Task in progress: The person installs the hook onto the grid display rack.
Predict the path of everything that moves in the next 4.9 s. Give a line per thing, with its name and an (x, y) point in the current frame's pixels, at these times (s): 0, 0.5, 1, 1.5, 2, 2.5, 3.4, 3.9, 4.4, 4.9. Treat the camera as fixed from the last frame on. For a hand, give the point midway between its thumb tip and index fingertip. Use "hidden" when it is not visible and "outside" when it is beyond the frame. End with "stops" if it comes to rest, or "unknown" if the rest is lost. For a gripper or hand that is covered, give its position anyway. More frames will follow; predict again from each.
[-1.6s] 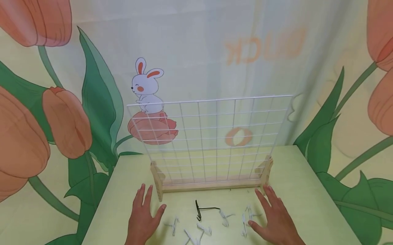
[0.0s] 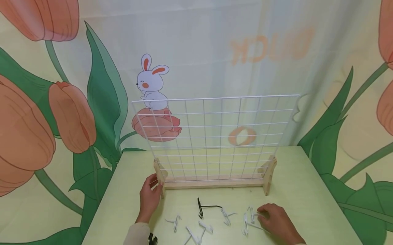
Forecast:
short white hook: (253, 214) (253, 215) (253, 215) (253, 214) (251, 206) (251, 199) (256, 173) (261, 162) (264, 152) (271, 150)
right hand: (253, 208) (251, 209) (251, 209) (251, 208) (250, 200) (250, 193) (255, 171) (259, 160) (263, 150) (268, 147)

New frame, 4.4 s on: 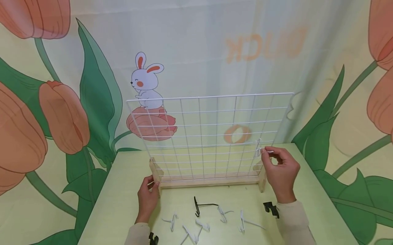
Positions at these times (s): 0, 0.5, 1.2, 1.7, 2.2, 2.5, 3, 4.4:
short white hook: (260, 150) (266, 147) (267, 147) (263, 148) stops
right hand: (258, 148) (263, 144) (265, 144) (260, 146) (258, 149) (258, 150) (259, 153) (247, 188)

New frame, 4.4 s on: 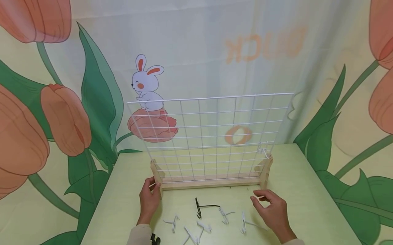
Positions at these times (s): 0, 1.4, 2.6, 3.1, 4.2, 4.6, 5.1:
long white hook: (246, 223) (246, 222) (245, 221) (244, 213) (251, 190) (252, 179) (249, 167)
right hand: (248, 189) (243, 216) (245, 214) (244, 207) (249, 187) (250, 177) (247, 164)

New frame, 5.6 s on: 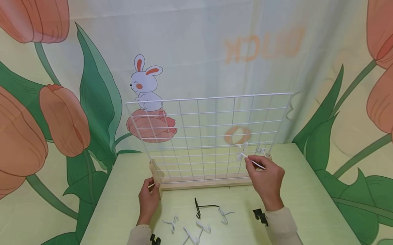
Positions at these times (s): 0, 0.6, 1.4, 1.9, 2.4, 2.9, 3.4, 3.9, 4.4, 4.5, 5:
right hand: (244, 155) (240, 150) (238, 153) (237, 157) (239, 161) (232, 175) (229, 189) (228, 199) (225, 203) stops

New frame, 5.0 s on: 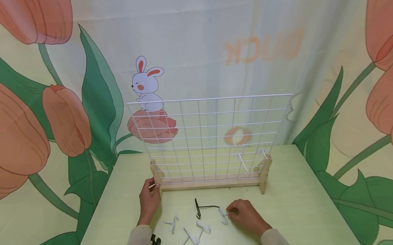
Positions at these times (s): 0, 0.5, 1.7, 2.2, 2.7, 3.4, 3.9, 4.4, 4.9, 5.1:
short white hook: (224, 216) (223, 216) (224, 214) (223, 213) (223, 210) (222, 204) (222, 199) (222, 192) (222, 182) (223, 178)
right hand: (225, 206) (223, 209) (223, 207) (223, 206) (223, 203) (220, 200) (220, 194) (221, 187) (220, 177) (220, 173)

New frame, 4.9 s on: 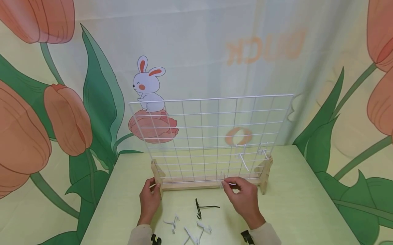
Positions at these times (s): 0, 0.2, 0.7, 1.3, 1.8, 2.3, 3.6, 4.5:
short white hook: (223, 182) (224, 178) (223, 169) (215, 159) (213, 154) stops
right hand: (221, 177) (221, 173) (221, 167) (214, 157) (212, 152) (212, 150) (211, 152) (212, 157)

